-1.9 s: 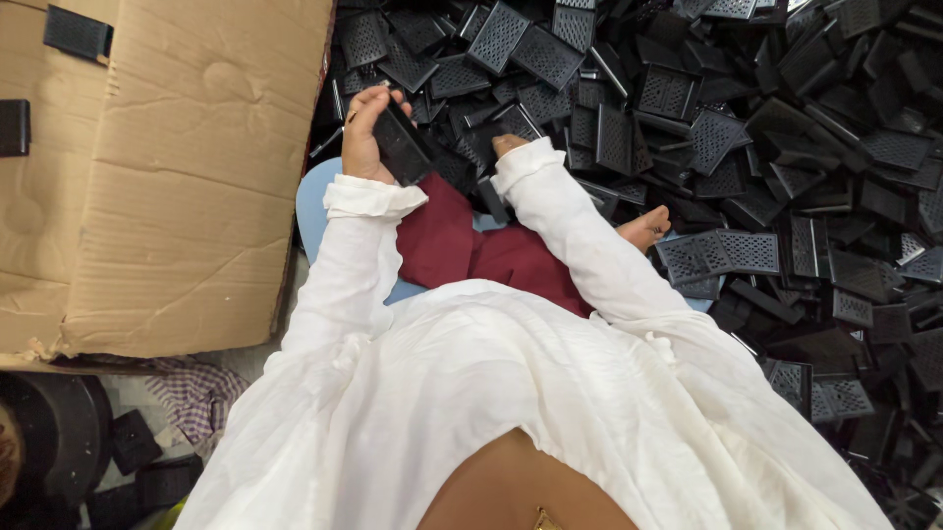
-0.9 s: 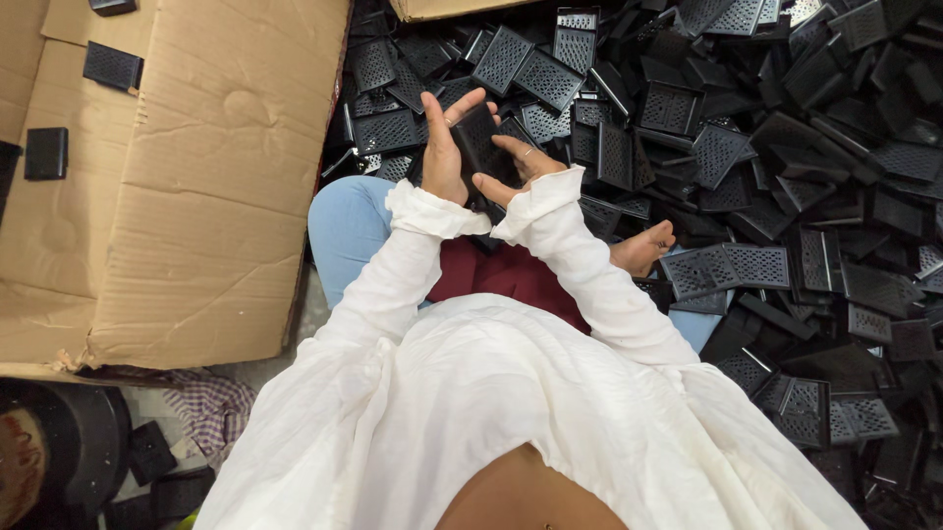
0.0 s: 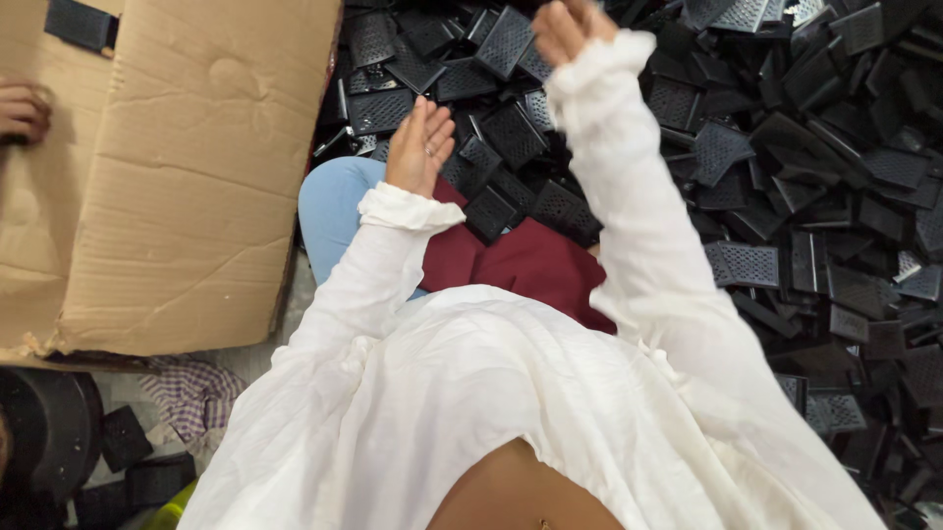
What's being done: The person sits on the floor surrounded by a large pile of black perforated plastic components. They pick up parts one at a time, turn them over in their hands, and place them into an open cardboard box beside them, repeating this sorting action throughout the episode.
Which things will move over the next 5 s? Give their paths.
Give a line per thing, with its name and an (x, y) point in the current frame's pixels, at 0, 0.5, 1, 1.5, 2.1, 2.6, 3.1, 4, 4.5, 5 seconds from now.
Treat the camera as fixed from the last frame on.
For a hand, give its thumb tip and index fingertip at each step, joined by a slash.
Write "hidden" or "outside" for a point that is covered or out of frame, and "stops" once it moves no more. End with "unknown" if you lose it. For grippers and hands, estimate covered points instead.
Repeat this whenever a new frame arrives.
black plastic case half: hidden hidden (451, 134) (449, 122) (466, 131) (456, 149) (499, 53) hidden hidden hidden
black perforated plastic case half: hidden (571, 69) (573, 132) (479, 152) (483, 142) (467, 160) (505, 56) hidden hidden hidden
black plastic case half: hidden hidden hidden hidden hidden hidden hidden (441, 45) (444, 132) (451, 139)
black perforated plastic case half: hidden hidden hidden hidden hidden hidden hidden (565, 122) (468, 143) (490, 144)
left hand: (417, 109)/(434, 110) (494, 124)/(470, 102) (449, 107)/(438, 104) (426, 93)/(436, 104) (433, 101)/(472, 92) (455, 121)/(468, 97) (413, 117)/(437, 120) (461, 71)/(443, 63) (412, 88)/(440, 101) (403, 97)/(457, 88)
right hand: (522, 36)/(538, 13) (563, 86)/(572, 60) (545, 167)/(577, 121) (475, 178)/(488, 144) (466, 175)/(479, 137) (501, 170)/(490, 152) (515, 69)/(520, 58) (564, 137)/(573, 86) (487, 156)/(488, 130) (482, 171)/(491, 138)

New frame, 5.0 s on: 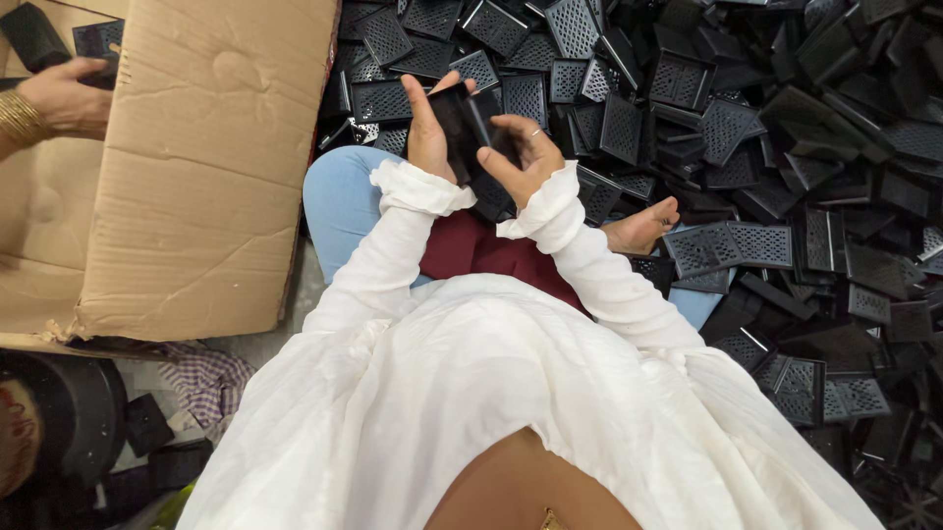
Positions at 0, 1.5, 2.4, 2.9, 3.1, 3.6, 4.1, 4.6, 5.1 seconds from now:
black plastic case half: hidden hidden (427, 137) (479, 113) (462, 134) (465, 106) (458, 155) hidden hidden
black perforated plastic case half: hidden hidden (513, 95) (499, 99) (492, 106) (481, 127) (468, 166) hidden hidden
black perforated plastic case half: hidden hidden hidden hidden hidden hidden hidden outside (579, 83)
left hand: (404, 85)/(459, 75) (402, 106)/(412, 99) (408, 102)/(402, 88) (488, 90)/(492, 95) (419, 76)/(474, 69) (483, 101)/(466, 65) (470, 138)/(470, 109) (433, 122)/(437, 114) (439, 146)/(434, 116)
right hand: (484, 157)/(493, 123) (508, 38)/(518, 16) (507, 118)/(516, 104) (492, 140)/(525, 94) (485, 149)/(505, 104) (472, 168)/(485, 121) (499, 173)/(497, 162) (545, 57)/(553, 30) (588, 88)/(603, 48)

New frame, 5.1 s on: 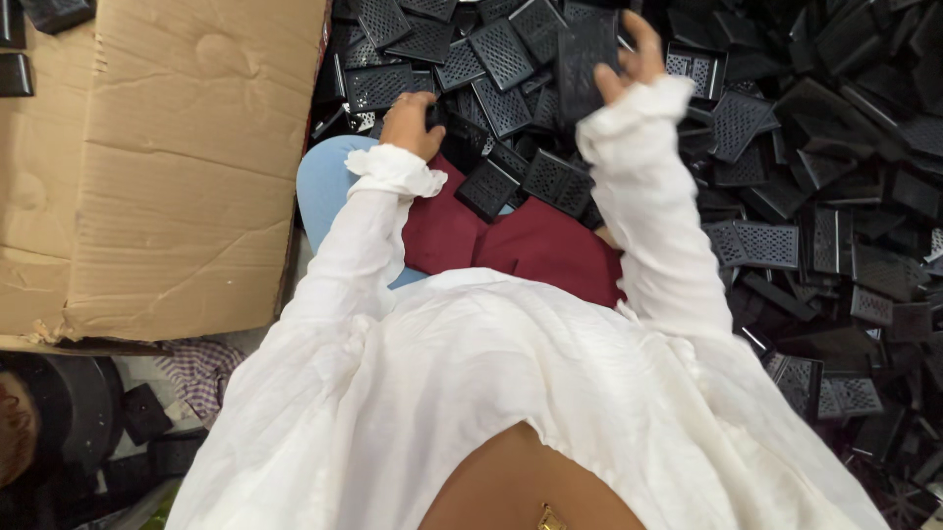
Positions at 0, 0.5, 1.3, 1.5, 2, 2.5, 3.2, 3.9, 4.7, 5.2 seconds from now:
black perforated plastic case half: (586, 66) (595, 113) (493, 127) (494, 130) (501, 138) (501, 148) (505, 112) hidden hidden hidden
black plastic case half: hidden (422, 47) (475, 116) (481, 121) (481, 127) (492, 139) (497, 112) hidden hidden hidden
black plastic case half: hidden hidden hidden hidden hidden hidden hidden hidden (404, 126) (461, 158)
black perforated plastic case half: hidden hidden hidden hidden hidden hidden hidden hidden (456, 124) (478, 141)
left hand: (438, 129)/(432, 97) (436, 83)/(420, 67) (431, 76)/(481, 61) (448, 93)/(482, 69) (439, 99)/(480, 73) (463, 117)/(494, 94) (497, 118)/(501, 109) (389, 88)/(374, 70) (370, 94)/(380, 64) (440, 95)/(480, 108)
right hand: (595, 72)/(613, 29) (560, 160)/(603, 109) (481, 160)/(495, 117) (481, 168)/(495, 122) (490, 180)/(504, 136) (491, 175)/(503, 136) (534, 150)/(521, 134) (497, 64)/(512, 7) (469, 143)/(458, 113) (496, 180)/(501, 158)

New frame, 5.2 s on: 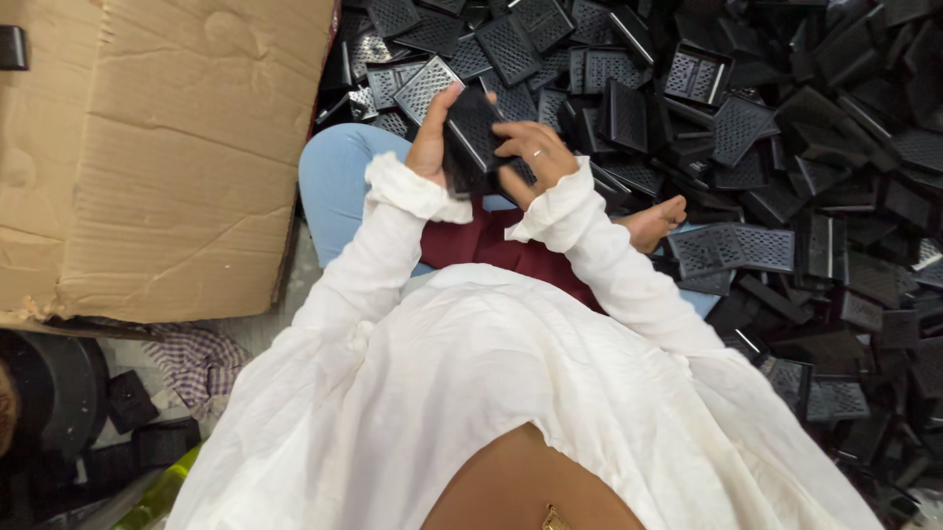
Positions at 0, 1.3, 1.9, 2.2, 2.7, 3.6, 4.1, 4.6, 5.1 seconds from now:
black plastic case half: (464, 150) (460, 121) (494, 61) hidden hidden hidden hidden hidden hidden
black perforated plastic case half: (483, 132) (470, 121) (499, 61) hidden hidden hidden hidden hidden hidden
black plastic case half: hidden hidden hidden hidden hidden (466, 115) (474, 110) (469, 98) (492, 100)
black perforated plastic case half: hidden hidden hidden hidden hidden (488, 114) (492, 120) (488, 130) (500, 99)
left hand: (446, 85)/(486, 102) (462, 97)/(461, 54) (459, 119)/(442, 104) (391, 81)/(392, 44) (400, 76)/(387, 56) (432, 70)/(481, 63) (438, 75)/(478, 60) (481, 84)/(473, 57) (498, 120)/(503, 109)
right hand: (500, 173)/(505, 150) (508, 139)/(501, 115) (525, 74)/(525, 64) (437, 113)/(413, 70) (466, 112)/(449, 88) (478, 146)/(502, 92) (477, 154)/(493, 108) (476, 149)/(487, 103) (532, 128)/(523, 120)

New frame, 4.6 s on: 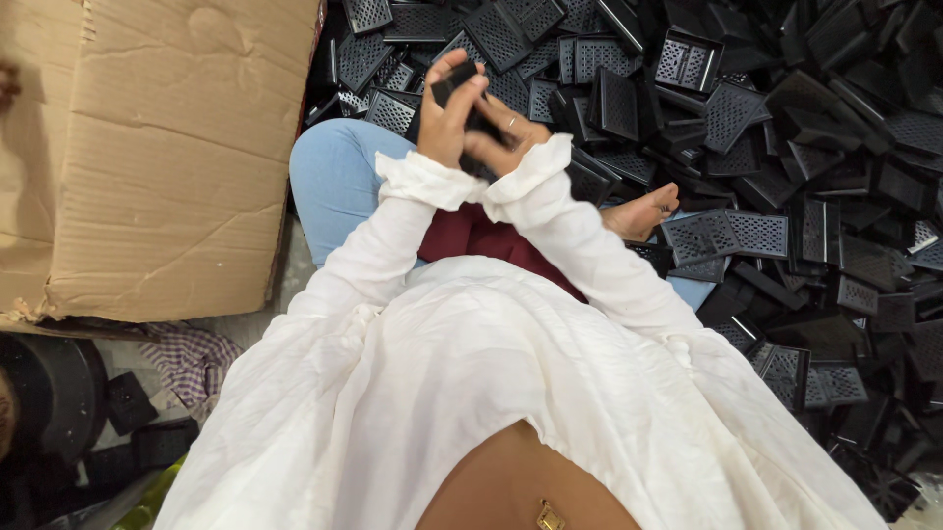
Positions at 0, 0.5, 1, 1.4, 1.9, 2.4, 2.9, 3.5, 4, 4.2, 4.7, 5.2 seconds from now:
black plastic case half: (460, 88) (484, 91) hidden hidden hidden hidden hidden hidden hidden hidden hidden hidden
black perforated plastic case half: (480, 121) (492, 89) hidden hidden hidden hidden hidden hidden hidden hidden hidden hidden
black perforated plastic case half: hidden hidden hidden hidden (600, 91) (602, 128) (574, 129) (598, 98) (593, 169) (632, 188) (601, 110) (501, 107)
black plastic case half: hidden hidden hidden (531, 9) (531, 9) (527, 4) (505, 17) hidden hidden hidden hidden hidden
black perforated plastic case half: hidden hidden hidden hidden hidden hidden hidden hidden hidden hidden (514, 77) (458, 94)
left hand: (472, 74)/(463, 47) (490, 110)/(495, 100) (360, 57)/(335, 37) (360, 116)/(343, 100) (457, 136)/(463, 118) (530, 58)/(531, 9) (491, 78)/(481, 70) (263, 418)/(253, 387) (672, 51)/(686, 2) (664, 76)/(671, 41) (509, 95)/(502, 46) (418, 66)/(457, 41)
right hand: (469, 140)/(479, 93) (525, 118)/(516, 111) (502, 37)/(493, 12) (457, 156)/(463, 152) (595, 112)/(597, 75) (583, 171)/(594, 133) (572, 176)/(590, 142) (566, 159)/(591, 131) (579, 207)/(610, 166) (611, 222)/(647, 186) (570, 137)/(599, 99) (487, 145)/(502, 105)

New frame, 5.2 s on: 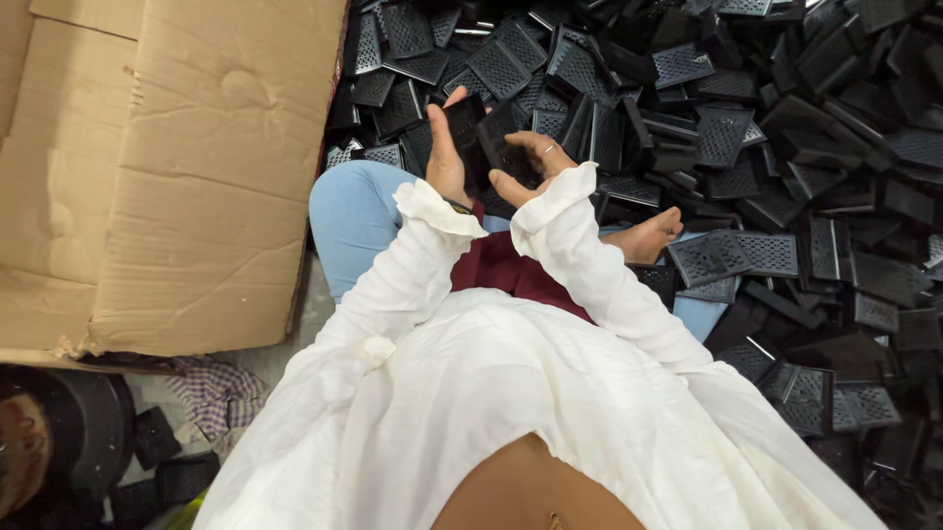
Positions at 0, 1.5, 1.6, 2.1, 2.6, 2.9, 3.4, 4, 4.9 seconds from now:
black perforated plastic case half: (466, 132) (493, 145) (493, 156) hidden hidden hidden hidden hidden hidden
black plastic case half: hidden hidden hidden hidden (435, 144) (429, 153) (467, 141) (482, 137) hidden
black perforated plastic case half: hidden hidden hidden hidden hidden (514, 89) (532, 138) (500, 148) hidden
left hand: (428, 109)/(464, 85) (506, 166)/(495, 143) (501, 173)/(494, 154) (531, 48)/(488, 6) (393, 97)/(420, 99) (378, 100)/(415, 112) (405, 91)/(464, 93) (447, 101)/(483, 93) (423, 117)/(432, 111)
right hand: (494, 178)/(507, 141) (524, 172)/(526, 154) (521, 178)/(522, 165) (606, 93)/(611, 72) (498, 111)/(508, 95) (495, 150)/(507, 140) (528, 172)/(555, 139) (486, 183)/(499, 142) (522, 2)/outside

